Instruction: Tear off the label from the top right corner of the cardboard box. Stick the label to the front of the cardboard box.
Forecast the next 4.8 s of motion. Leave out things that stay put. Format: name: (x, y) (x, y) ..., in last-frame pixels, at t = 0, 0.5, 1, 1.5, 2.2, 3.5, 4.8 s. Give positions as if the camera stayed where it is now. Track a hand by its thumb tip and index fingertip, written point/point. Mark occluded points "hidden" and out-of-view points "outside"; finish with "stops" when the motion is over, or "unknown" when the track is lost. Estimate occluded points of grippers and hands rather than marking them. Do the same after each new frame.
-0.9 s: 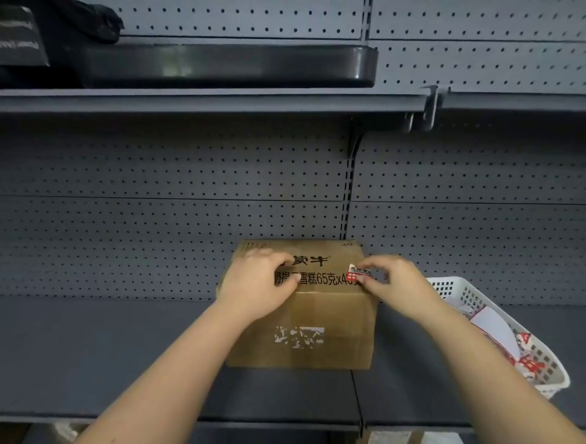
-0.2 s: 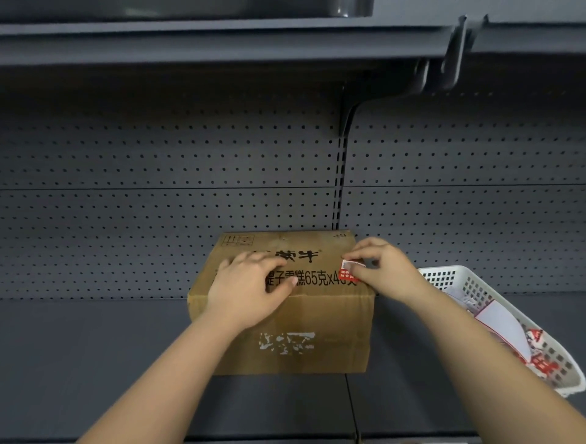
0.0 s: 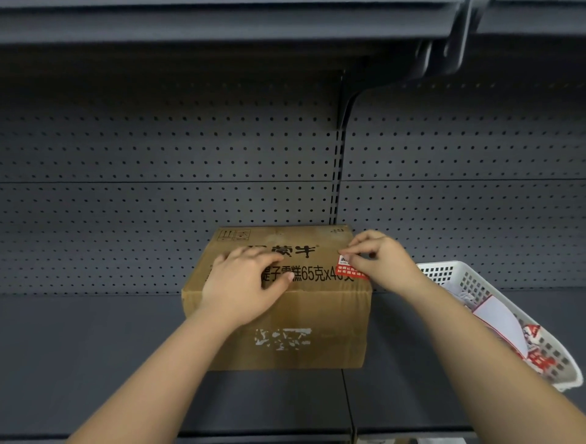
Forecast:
red and white sticker label: (349, 267) (351, 268) (351, 267) (366, 266) (370, 267) (406, 302) (281, 381)
left hand: (293, 270)/(285, 253) (292, 270)/(284, 255) (293, 270)/(284, 254) (293, 270)/(284, 255) (293, 271)/(283, 256) (279, 271)/(279, 253) (264, 360)/(260, 371)
right hand: (345, 257)/(338, 253) (340, 256)/(339, 255) (345, 247)/(346, 253) (374, 242)/(365, 251) (386, 249)/(374, 258) (415, 262)/(415, 280) (297, 368)/(304, 366)

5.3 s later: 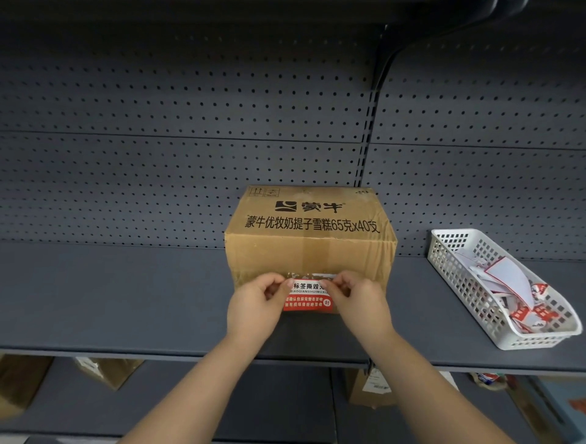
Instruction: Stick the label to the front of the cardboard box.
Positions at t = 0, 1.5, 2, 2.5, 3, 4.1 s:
red and white sticker label: (309, 296) (310, 286) stops
left hand: (291, 279)/(289, 289) (307, 319)/(301, 304) (284, 330)/(280, 280) (301, 334)/(300, 283) (307, 344)/(303, 293) (273, 338)/(272, 297)
right hand: (324, 282)/(334, 292) (323, 297)/(332, 287) (352, 313)/(342, 276) (339, 318)/(326, 280) (328, 328)/(317, 291) (376, 338)/(351, 296)

